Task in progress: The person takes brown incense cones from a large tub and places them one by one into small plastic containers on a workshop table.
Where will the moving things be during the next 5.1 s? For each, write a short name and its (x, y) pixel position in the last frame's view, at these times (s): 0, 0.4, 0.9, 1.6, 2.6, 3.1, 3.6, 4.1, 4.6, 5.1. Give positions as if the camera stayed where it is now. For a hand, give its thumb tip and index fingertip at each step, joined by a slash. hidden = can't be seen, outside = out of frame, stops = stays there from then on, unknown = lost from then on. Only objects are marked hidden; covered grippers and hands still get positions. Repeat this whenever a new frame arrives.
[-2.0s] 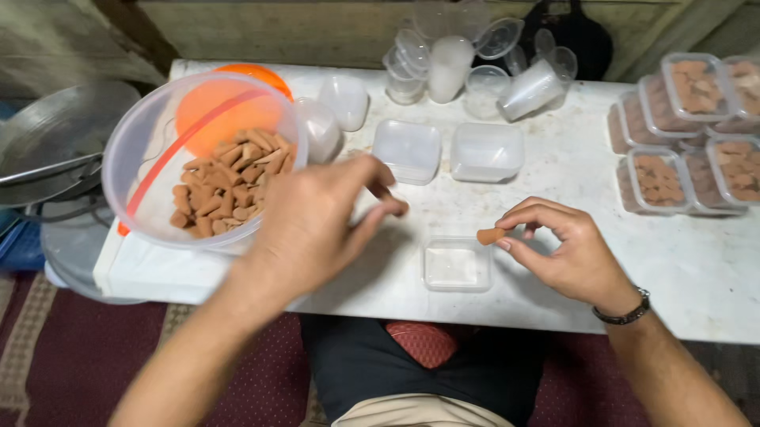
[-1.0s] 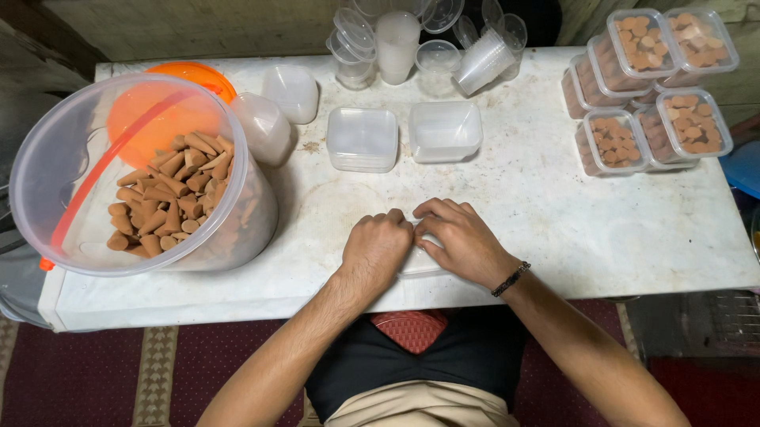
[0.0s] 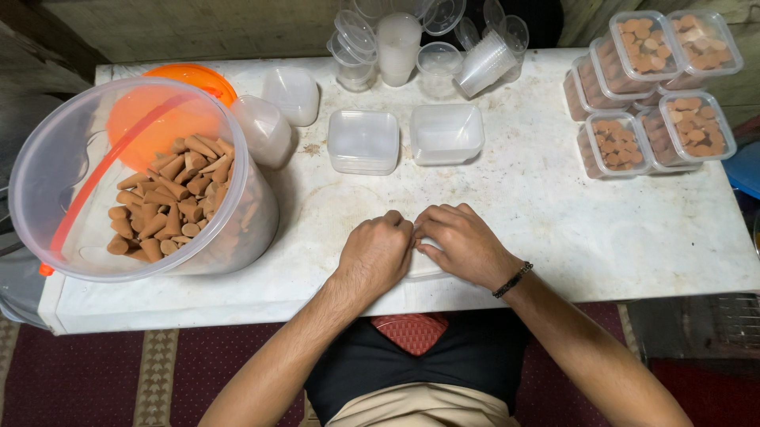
large clear tub with orange handle: (142, 181) (142, 181) (142, 181) (157, 190) (148, 191) (148, 204) (175, 222) stops
brown incense cone: hidden hidden hidden hidden hidden hidden hidden (451, 241) (452, 231) (434, 243)
left hand: (406, 237)/(404, 237) (405, 238)/(404, 237) (370, 232)/(367, 225) (157, 160)/(157, 151) (173, 147)/(178, 153) (179, 159)/(189, 146) (204, 162)/(189, 146) (440, 248)/(441, 238) (430, 242)/(431, 230) (404, 232)/(405, 214)
right hand: (421, 247)/(421, 242) (423, 246)/(423, 243) (410, 223)/(406, 212) (160, 128)/(136, 111) (167, 142)/(148, 126) (194, 185)/(187, 173) (266, 207)/(267, 185) (468, 253)/(472, 242) (458, 239)/(465, 230) (444, 243)/(445, 245)

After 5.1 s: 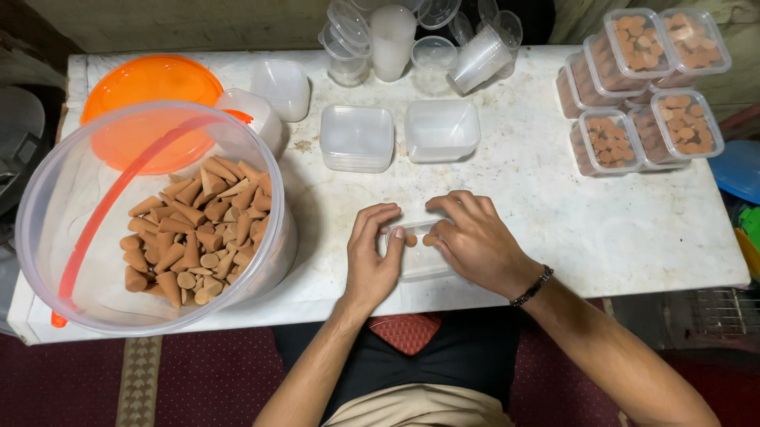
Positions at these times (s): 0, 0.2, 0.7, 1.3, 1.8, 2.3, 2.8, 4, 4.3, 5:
left hand: (399, 229)/(400, 210) (400, 230)/(403, 214) (400, 229)/(403, 216) (403, 230)/(402, 216) (400, 230)/(401, 214) (195, 334)/(201, 278) (127, 221)/(136, 223) (190, 190)/(177, 186) (191, 196)/(177, 191) (192, 201)/(177, 197)
right hand: (439, 240)/(441, 242) (431, 240)/(435, 241) (433, 243)/(431, 238) (430, 238)/(433, 236) (438, 240)/(435, 233) (265, 213)/(252, 211) (162, 181)/(131, 145) (187, 174)/(157, 142) stops

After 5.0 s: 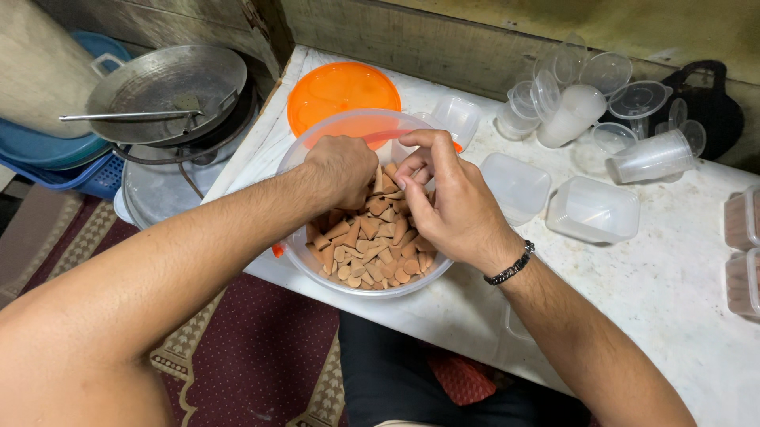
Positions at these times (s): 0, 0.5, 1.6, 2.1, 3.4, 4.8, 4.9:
brown incense cone: hidden hidden (577, 340) (573, 327) (557, 304) (524, 312) (522, 311)
left hand: (361, 190)/(350, 182) (360, 192)/(348, 188) (589, 368)/(559, 341) (580, 340)/(560, 322) (548, 312)/(550, 305) (517, 348)/(533, 269) (517, 345)/(534, 270)
right hand: (408, 178)/(406, 145) (409, 179)/(406, 145) (626, 299)/(630, 282) (586, 334)/(591, 323) (566, 315)/(563, 307) (527, 317)/(523, 311) (525, 316)/(521, 310)

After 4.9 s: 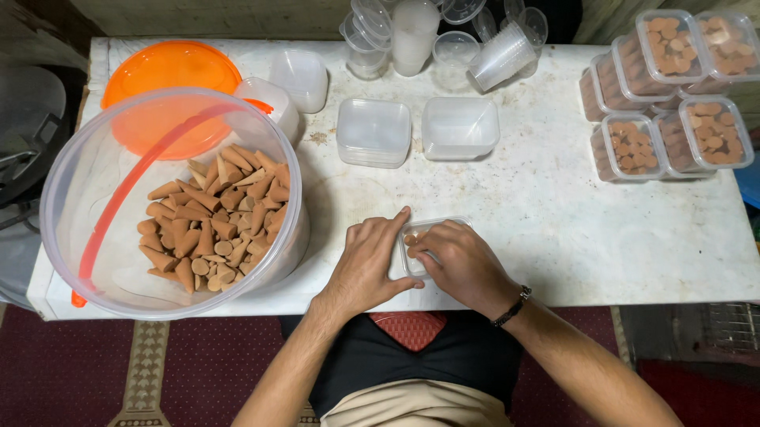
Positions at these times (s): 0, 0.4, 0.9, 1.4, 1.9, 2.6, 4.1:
left hand: (417, 286)/(409, 209) (414, 281)/(408, 209) (413, 290)/(405, 210) (357, 323)/(341, 250) (129, 202)/(148, 175) (158, 215)/(172, 207) (175, 189)/(148, 158)
right hand: (417, 255)/(412, 251) (414, 258)/(411, 254) (432, 246)/(424, 240) (372, 226)/(378, 213) (189, 187)/(173, 183) (208, 176)/(186, 175) (215, 213)/(211, 180)

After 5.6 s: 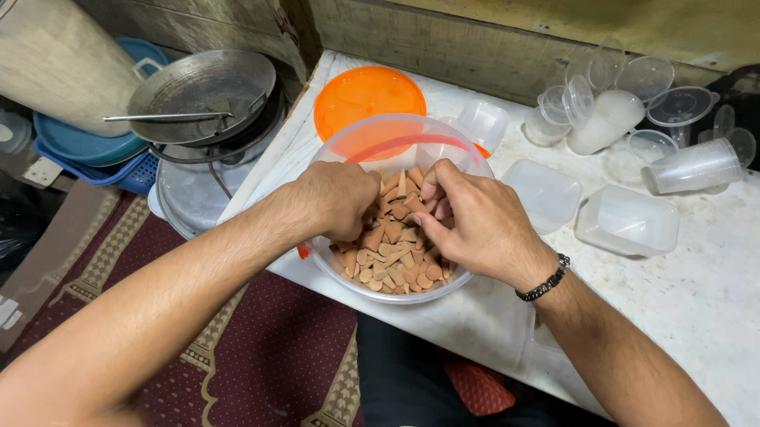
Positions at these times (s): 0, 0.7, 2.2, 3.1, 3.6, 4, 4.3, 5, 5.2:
brown incense cone: hidden hidden (650, 310) (554, 322) hidden hidden hidden (556, 325) (556, 325)
brown incense cone: hidden hidden (634, 329) (547, 297) (587, 330) (604, 343) (596, 342) (572, 330) (573, 330)
left hand: (359, 227)/(360, 198) (361, 206)/(369, 199) (629, 335)/(630, 328) (547, 306)/(545, 290) (589, 343)/(592, 330) (592, 354)/(596, 339) (582, 359)/(602, 327) (548, 365)/(575, 292) (548, 366)/(575, 291)
right hand: (428, 222)/(430, 200) (429, 222)/(430, 200) (658, 318)/(661, 307) (558, 330)/(556, 329) (604, 346)/(603, 334) (608, 362)/(604, 331) (605, 356)/(599, 343) (583, 337)/(578, 332) (585, 338)/(580, 333)

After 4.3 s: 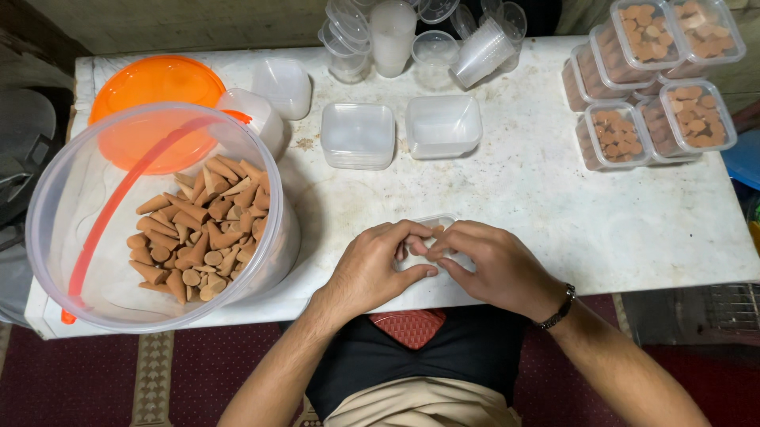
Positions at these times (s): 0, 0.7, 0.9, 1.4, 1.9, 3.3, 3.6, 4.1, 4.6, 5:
brown incense cone: (430, 253) (428, 246) (428, 246) (428, 245) (413, 248) hidden hidden hidden hidden hidden
brown incense cone: hidden hidden hidden hidden hidden hidden hidden (200, 207) (250, 225) (433, 242)
left hand: (425, 272)/(430, 237) (410, 289)/(407, 214) (410, 290)/(407, 214) (408, 289)/(407, 212) (404, 308)/(394, 226) (232, 210)/(220, 195) (226, 215)/(217, 203) (195, 217)/(178, 209) (257, 227)/(219, 232) (421, 252)/(415, 245)
right hand: (441, 261)/(430, 253) (437, 248)/(434, 245) (438, 249)/(434, 245) (437, 247)/(438, 247) (421, 244)/(416, 224) (189, 188)/(168, 170) (187, 190)/(169, 170) (188, 189)/(171, 172) (285, 168)/(279, 156) (444, 247)/(441, 237)

